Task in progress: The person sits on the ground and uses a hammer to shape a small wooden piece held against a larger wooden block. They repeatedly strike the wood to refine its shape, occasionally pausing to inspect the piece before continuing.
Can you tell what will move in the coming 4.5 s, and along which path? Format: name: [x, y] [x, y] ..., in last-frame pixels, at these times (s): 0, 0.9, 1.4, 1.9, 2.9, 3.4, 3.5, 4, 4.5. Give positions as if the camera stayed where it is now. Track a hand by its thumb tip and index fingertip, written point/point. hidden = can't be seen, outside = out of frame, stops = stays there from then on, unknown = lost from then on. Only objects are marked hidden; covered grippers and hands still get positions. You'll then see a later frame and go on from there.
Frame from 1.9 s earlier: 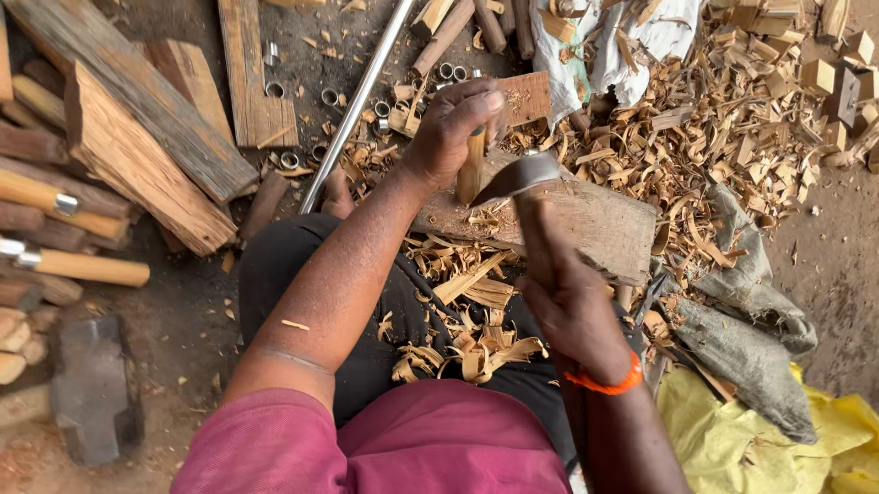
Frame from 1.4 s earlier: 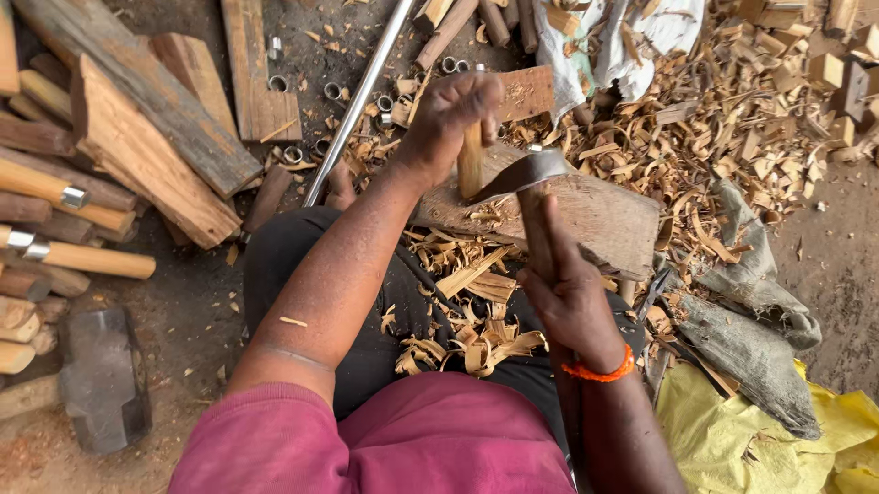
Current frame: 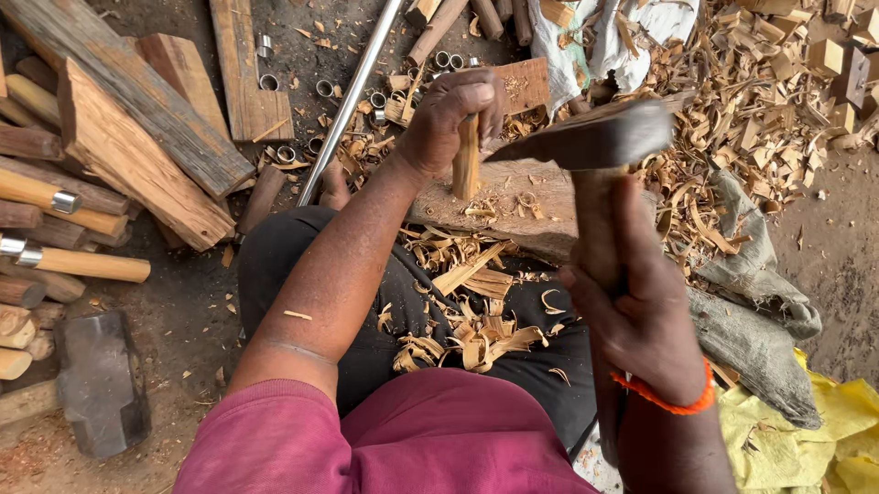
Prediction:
long-handled adze hammer: [599, 240] [605, 235] [579, 240] [582, 239] [603, 238] [593, 233] [544, 229] [624, 240] [576, 238]
left hand: [484, 95]/[477, 127] [487, 105]/[479, 131] [486, 101]/[481, 122] [483, 95]/[484, 114] [499, 95]/[472, 112] [500, 85]/[474, 111] [496, 78]/[477, 108] [483, 97]/[476, 130] [477, 83]/[471, 116]
right hand: [566, 284]/[603, 198] [578, 272]/[623, 180] [552, 279]/[591, 184] [556, 273]/[600, 186] [572, 269]/[632, 184] [567, 262]/[617, 177] [525, 261]/[550, 177] [585, 277]/[658, 176] [547, 278]/[577, 195]

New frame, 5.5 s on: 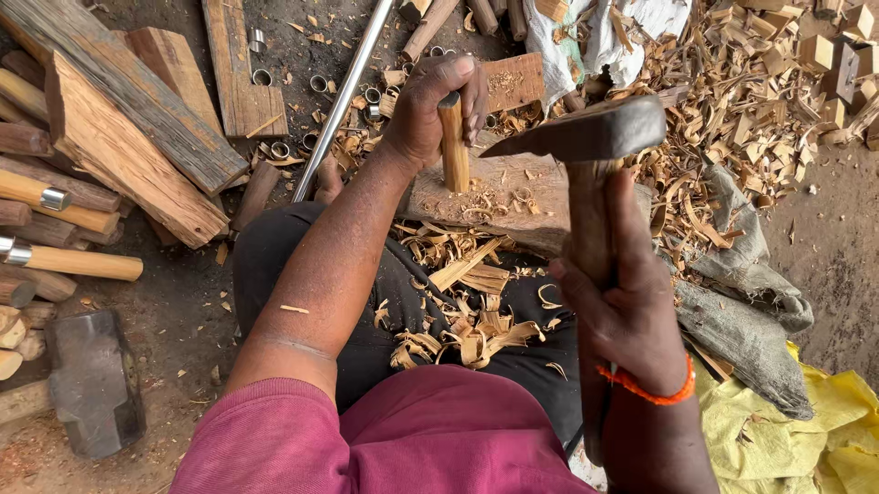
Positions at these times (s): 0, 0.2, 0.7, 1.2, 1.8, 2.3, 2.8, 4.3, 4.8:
long-handled adze hammer: [591, 236] [518, 243] [525, 236] [556, 239] [610, 243] [597, 233] [606, 237] [639, 247] [611, 251]
small tapered wooden piece: [455, 144] [453, 143] [454, 137] [447, 128] [413, 139] [476, 135] [438, 220] [335, 267] [429, 157]
left hand: [463, 69]/[462, 111] [461, 63]/[461, 104] [452, 55]/[456, 97] [419, 39]/[442, 79] [402, 149]/[378, 114] [468, 166]/[457, 115] [432, 222]/[448, 210] [299, 233]/[335, 216] [387, 77]/[447, 130]
right hand: [552, 271]/[582, 188] [503, 273]/[522, 186] [507, 265]/[527, 184] [539, 270]/[562, 185] [579, 258]/[640, 203] [571, 247]/[623, 194] [577, 243]/[643, 188] [614, 236]/[693, 187] [583, 249]/[660, 203]

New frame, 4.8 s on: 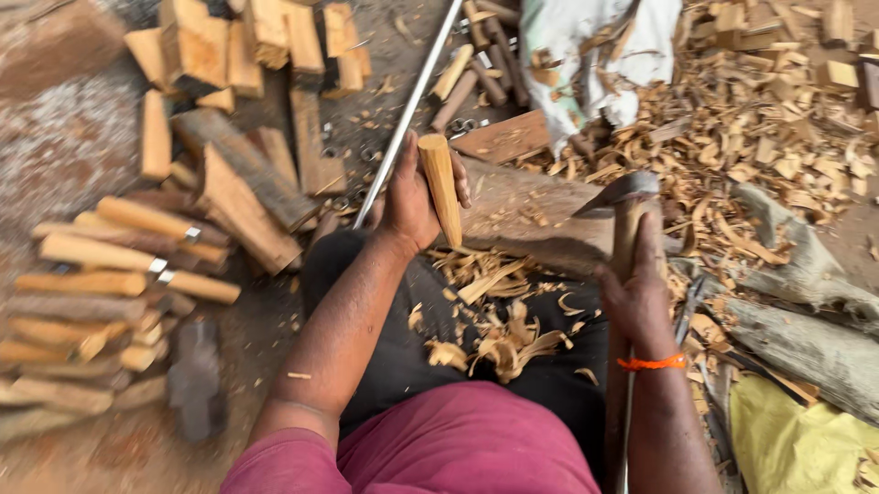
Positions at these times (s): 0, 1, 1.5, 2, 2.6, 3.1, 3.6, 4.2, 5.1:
long-handled adze hammer: [624, 263] [555, 218] [531, 237] [562, 259] [602, 252] [615, 267] [613, 268] [609, 262] [600, 243]
small tapered wooden piece: [441, 189] [476, 181] [476, 183] [463, 170] [484, 162] [506, 169] [382, 96] [381, 135] hidden
wooden handle with metal ferrule: [147, 220] [147, 220] [147, 220] [147, 220] [147, 220] [147, 220] [147, 220] [147, 220] [135, 205]
left hand: [404, 136]/[453, 169] [483, 142]/[494, 159] [476, 136]/[487, 156] [438, 110]/[469, 145] [471, 124]/[492, 114] [515, 174]/[510, 145] [361, 87]/[375, 75] [391, 155]/[376, 132] [214, 232]/[207, 212]
right hand: [600, 267]/[656, 212] [536, 252]/[558, 160] [526, 267]/[527, 194] [546, 276]/[571, 213] [583, 265]/[627, 217] [592, 301]/[627, 256] [586, 291]/[624, 242] [588, 291]/[629, 251] [580, 274]/[604, 238]

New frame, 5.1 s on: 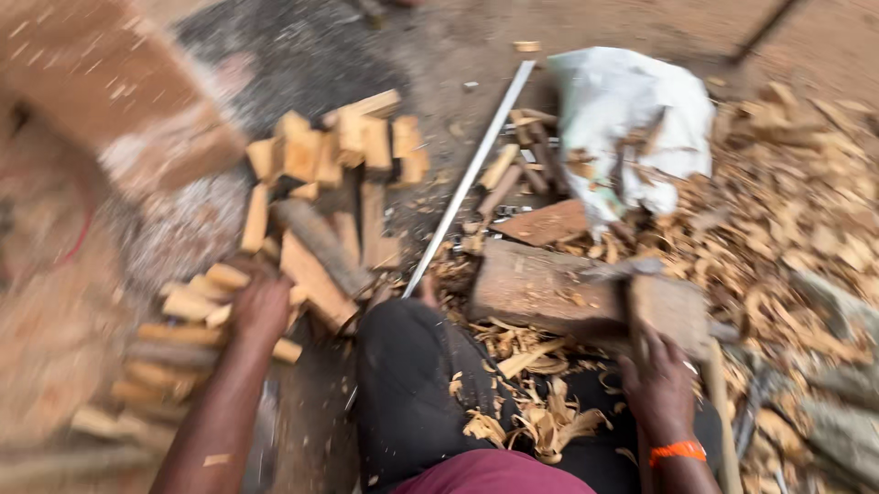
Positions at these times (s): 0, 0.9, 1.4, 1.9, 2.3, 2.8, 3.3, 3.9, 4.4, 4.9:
long-handled adze hammer: [641, 329] [647, 364] [647, 364] [647, 364] [647, 364] [647, 364] [647, 364] [647, 364] [650, 358] [595, 345]
small tapered wooden piece: hidden [540, 361] [456, 214] [522, 362] [537, 370] [538, 375] [537, 376] [534, 377] [495, 262] [495, 273]
wooden handle with metal ferrule: [231, 277] [422, 365] [549, 423] [552, 403] [561, 393] [559, 393] [559, 392] [555, 395] [530, 388] [530, 388]
left hand: [285, 301]/[282, 284] [555, 384]/[553, 348] [449, 250]/[431, 231] [526, 411]/[529, 377] [538, 420]/[541, 390] [536, 425]/[538, 392] [537, 426]/[539, 394] [536, 426]/[538, 393] [480, 283]/[466, 253] [483, 220]/[485, 217]
right hand: [623, 361]/[646, 325] [539, 389]/[550, 341] [538, 425]/[538, 387] [545, 405]/[544, 374] [556, 398]/[555, 369] [554, 398]/[554, 370] [553, 397]/[555, 367] [548, 398]/[549, 368] [630, 372]/[663, 326] [593, 392]/[606, 321]

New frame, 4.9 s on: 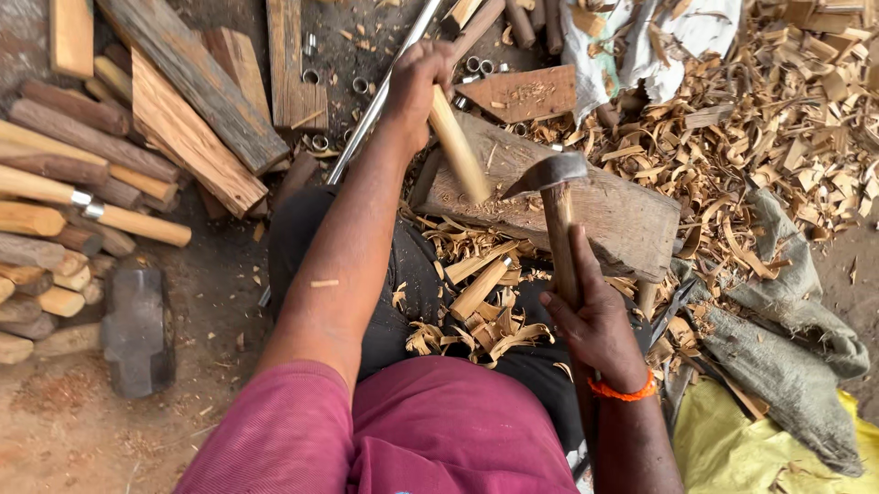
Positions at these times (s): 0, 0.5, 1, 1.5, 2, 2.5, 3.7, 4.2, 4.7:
long-handled adze hammer: [563, 254] [762, 274] [531, 232] [798, 374] [562, 212] [609, 213] [562, 222] [637, 279] outside
small tapered wooden piece: [455, 143] [468, 147] [467, 135] [472, 139] [477, 135] [468, 139] [471, 148] [566, 159] [568, 161]
left hand: [450, 64]/[453, 59] [464, 42]/[458, 60] [417, 16]/[461, 41] [448, 25]/[479, 47] [457, 15]/[474, 33] [467, 30]/[465, 52] [496, 46]/[470, 50] [608, 58]/[590, 77] [614, 74]/[600, 80]
right hand: [546, 297]/[579, 225] [625, 318]/[700, 243] [531, 285]/[548, 222] [762, 317]/outside [558, 271]/[593, 190] [582, 261]/[643, 176] [555, 283]/[591, 215] [600, 308]/[656, 260] outside

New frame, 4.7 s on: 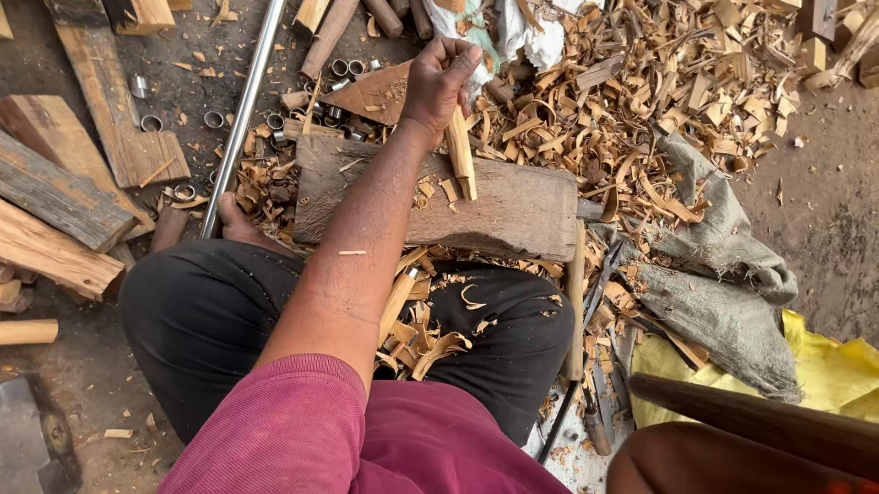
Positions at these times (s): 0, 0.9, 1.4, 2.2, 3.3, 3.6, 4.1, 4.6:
long-handled adze hammer: [769, 419] [522, 239] [510, 232] [598, 225] [589, 226] [508, 212] [526, 216] [528, 213]
small tapered wooden piece: [460, 148] [458, 128] [437, 131] [443, 127] [449, 130] [450, 126] [452, 128] [454, 136]
left hand: [479, 49]/[471, 56] [459, 78]/[445, 62] [434, 61]/[431, 60] [439, 71]/[435, 59] [461, 64]/[459, 58] [463, 59]/[459, 55] [465, 60]/[462, 54] [443, 67]/[441, 64]
right hand: [761, 376]/outside [501, 281]/[543, 219] [493, 283]/[514, 215] [553, 284]/[625, 208] [552, 286]/[617, 212] [500, 248]/[535, 159] [523, 261]/[553, 179] [517, 256]/[566, 178]

